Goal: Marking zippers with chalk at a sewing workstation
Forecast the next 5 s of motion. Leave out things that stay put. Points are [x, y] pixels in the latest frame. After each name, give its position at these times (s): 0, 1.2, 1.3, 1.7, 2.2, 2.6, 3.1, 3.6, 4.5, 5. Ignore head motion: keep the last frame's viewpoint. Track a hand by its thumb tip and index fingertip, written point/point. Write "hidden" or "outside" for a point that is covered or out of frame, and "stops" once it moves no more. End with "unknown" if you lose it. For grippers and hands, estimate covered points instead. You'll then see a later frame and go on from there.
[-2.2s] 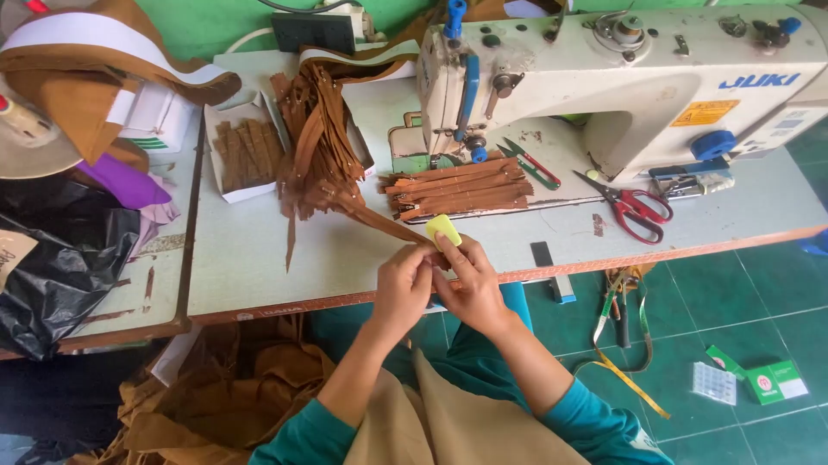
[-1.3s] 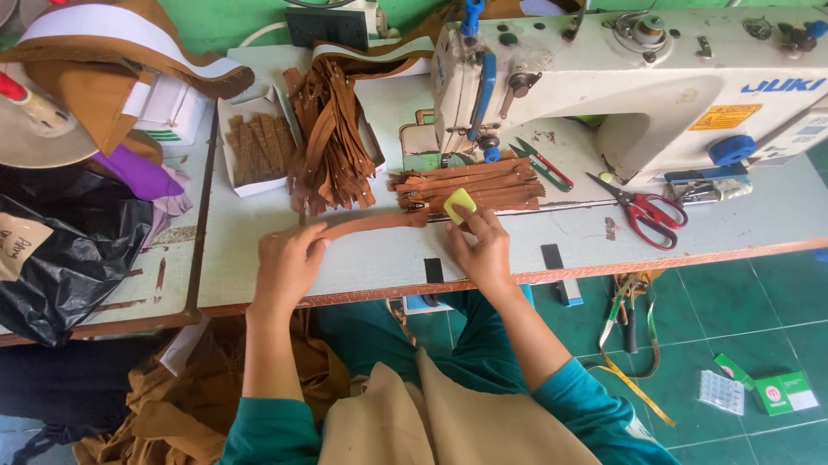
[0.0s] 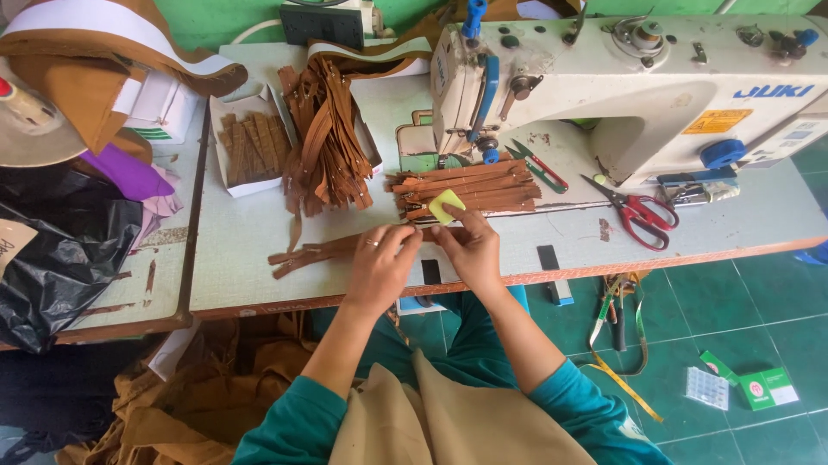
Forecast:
yellow tailor's chalk: [446, 207] [594, 231] [593, 231] [593, 230] [615, 223] [566, 253] [547, 246] [554, 262] stops
brown zipper: [369, 243] [487, 268] [488, 267] [491, 267] [479, 269] stops
left hand: [413, 244]/[419, 237] [438, 274]/[441, 270] [438, 274]/[440, 270] [477, 273]/[480, 264] [538, 271]/[542, 264] [537, 263]/[538, 261] stops
right hand: [438, 230]/[444, 206] [559, 254]/[590, 233] [558, 253]/[589, 233] [556, 253]/[588, 230] [579, 244]/[606, 222] [567, 262]/[576, 243] [549, 254]/[555, 240] [554, 271]/[560, 257] [553, 270]/[558, 254] [567, 297]/[550, 265]

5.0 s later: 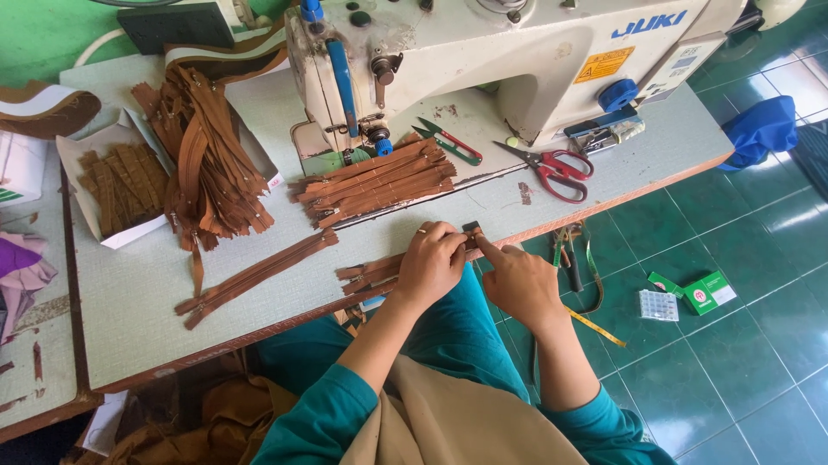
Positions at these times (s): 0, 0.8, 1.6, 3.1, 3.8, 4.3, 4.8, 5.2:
yellow tailor's chalk: [474, 241] [473, 245] [429, 251] [408, 251] [410, 261] [423, 232] [425, 230] [382, 257]
left hand: [460, 246]/[466, 242] [404, 270]/[416, 261] [405, 273]/[416, 259] [388, 279]/[400, 268] [393, 279]/[401, 268] [387, 278]/[401, 268] [340, 280]/[347, 275] [357, 279]/[359, 278]
right hand: [498, 272]/[477, 242] [486, 251]/[468, 228] [434, 259]/[434, 238] [414, 257]/[410, 238] [416, 268]/[412, 251] [429, 237]/[429, 217] [433, 237]/[433, 218] [392, 266]/[388, 245]

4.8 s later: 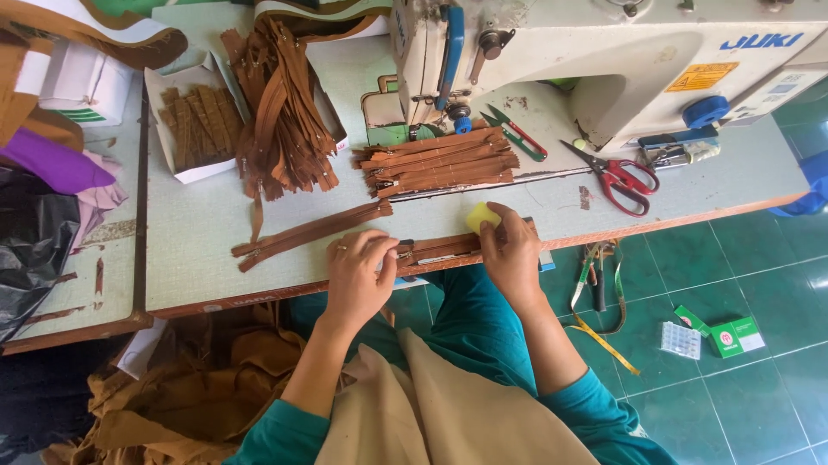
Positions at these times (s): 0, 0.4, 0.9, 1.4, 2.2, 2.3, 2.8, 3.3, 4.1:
yellow tailor's chalk: [481, 217] [436, 236] [421, 233] [429, 256] [545, 213] [545, 204] [551, 201] [565, 201] [572, 200]
left hand: [392, 251]/[399, 247] [408, 252]/[410, 252] [409, 251]/[410, 252] [408, 252]/[410, 251] [413, 252]/[412, 248] [414, 246]/[410, 243] [415, 247]/[409, 245] [420, 254]/[415, 245] [415, 256]/[405, 249]
right hand: [489, 225]/[492, 206] [444, 246]/[444, 224] [426, 242]/[423, 225] [434, 263]/[433, 246] [534, 233]/[537, 213] [536, 226]/[541, 205] [533, 226]/[550, 201] [530, 221]/[560, 202] [538, 215]/[566, 201]

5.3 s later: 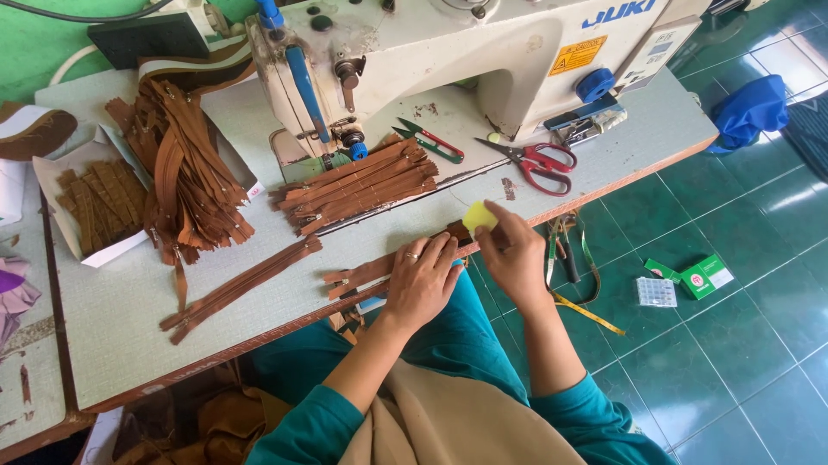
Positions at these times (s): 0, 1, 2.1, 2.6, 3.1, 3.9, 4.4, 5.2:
yellow tailor's chalk: [479, 218] [464, 235] [465, 211] [426, 241] [407, 246] [415, 258] [418, 226] [397, 249]
left hand: [461, 265]/[456, 242] [456, 267]/[456, 246] [399, 283]/[403, 269] [402, 283]/[406, 264] [402, 284]/[407, 265] [402, 284]/[408, 264] [398, 286]/[401, 265] [385, 291]/[387, 269]
right hand: [482, 228]/[486, 202] [466, 244]/[466, 225] [469, 222]/[461, 207] [434, 249]/[430, 222] [413, 254]/[408, 233] [418, 266]/[414, 246] [424, 234]/[424, 211] [404, 257]/[399, 235]

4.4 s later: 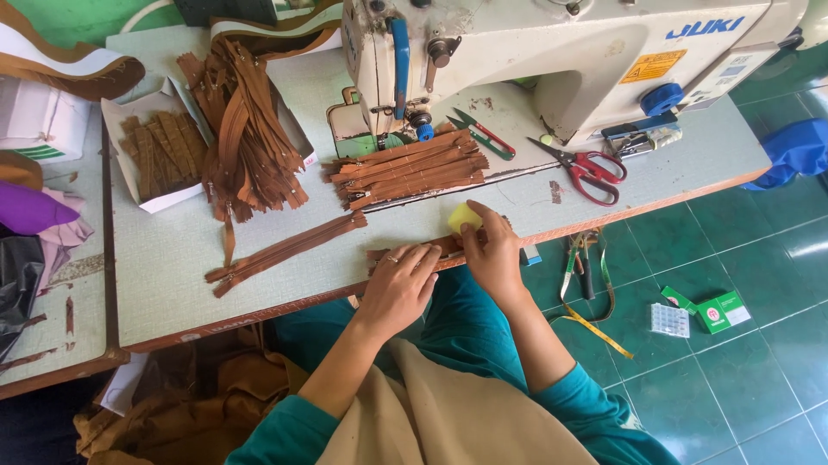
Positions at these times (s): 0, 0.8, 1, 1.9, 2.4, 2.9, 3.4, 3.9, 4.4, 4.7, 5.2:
yellow tailor's chalk: [463, 217] [441, 237] [437, 241] [440, 250] [447, 214] [450, 214] [421, 234] [402, 245] [405, 258] [436, 243] [501, 211]
brown zipper: [441, 247] [435, 248] [435, 247] [435, 248] [434, 247] [427, 250] [428, 248] [428, 248] [430, 249] [431, 249] [417, 195]
left hand: [437, 273]/[442, 253] [425, 276]/[429, 255] [424, 275]/[428, 257] [424, 274]/[426, 257] [425, 276]/[426, 257] [384, 274]/[388, 261] [389, 259]/[389, 258] [387, 259]/[387, 261] [391, 259]/[390, 260] [391, 267]/[395, 260] [371, 195]/[376, 192]
right hand: [469, 226]/[472, 204] [447, 245]/[445, 224] [442, 248]/[440, 226] [443, 259]/[442, 239] [451, 222]/[455, 197] [451, 223]/[453, 198] [423, 241]/[424, 215] [408, 253]/[401, 232] [412, 265]/[406, 244] [440, 255]/[439, 227] [502, 218]/[514, 192]

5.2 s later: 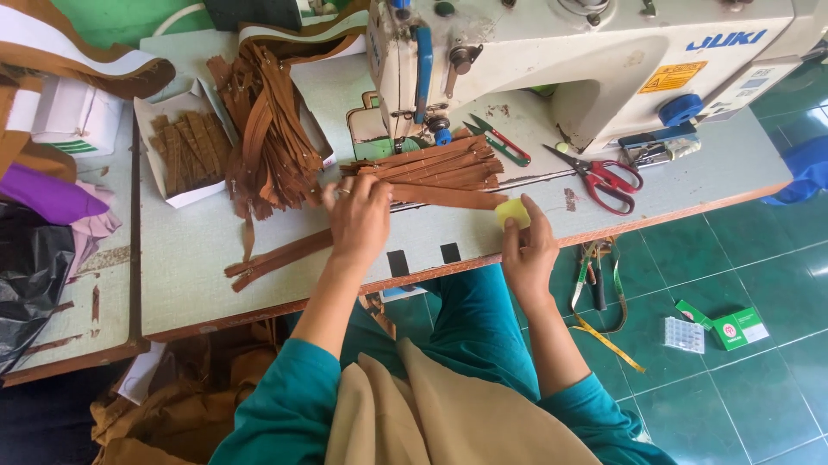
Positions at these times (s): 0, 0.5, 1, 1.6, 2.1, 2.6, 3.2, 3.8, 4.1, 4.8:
yellow tailor's chalk: [512, 213] [514, 211] [560, 217] [533, 223] [556, 217] [533, 221] [582, 217] [530, 226] [517, 225] [520, 236]
brown zipper: [295, 251] [306, 246] [414, 253] [451, 244] [452, 246] [455, 247] [461, 246] [455, 251] stops
thin brown fabric scrap: [247, 238] [247, 238] [317, 246] [355, 236] [264, 257] stops
left hand: [384, 194]/[389, 191] [345, 225]/[343, 216] [447, 246]/[447, 242] [426, 257]/[422, 239] [383, 268]/[379, 252] [400, 266]/[403, 261] [411, 259]/[410, 245] [503, 239]/[503, 233] stops
right hand: [514, 220]/[526, 195] [518, 220]/[532, 196] [559, 223]/[582, 201] [536, 230]/[554, 209] [556, 225]/[579, 201] [534, 229]/[549, 206] [580, 225]/[609, 203] [530, 234]/[538, 211] [518, 234]/[520, 212] [523, 245]/[526, 225]

